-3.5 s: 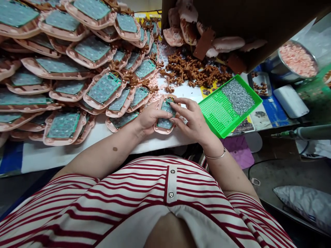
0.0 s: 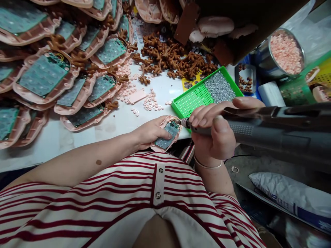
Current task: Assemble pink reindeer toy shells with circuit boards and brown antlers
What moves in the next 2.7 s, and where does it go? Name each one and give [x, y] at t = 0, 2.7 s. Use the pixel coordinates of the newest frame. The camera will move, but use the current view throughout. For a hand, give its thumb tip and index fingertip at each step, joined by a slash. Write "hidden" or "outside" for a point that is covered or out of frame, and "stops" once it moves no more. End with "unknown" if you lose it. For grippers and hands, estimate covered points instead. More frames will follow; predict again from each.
gray electric screwdriver: [261, 129] [296, 134]
right hand: [211, 120]/[199, 121] [233, 111]/[226, 103]

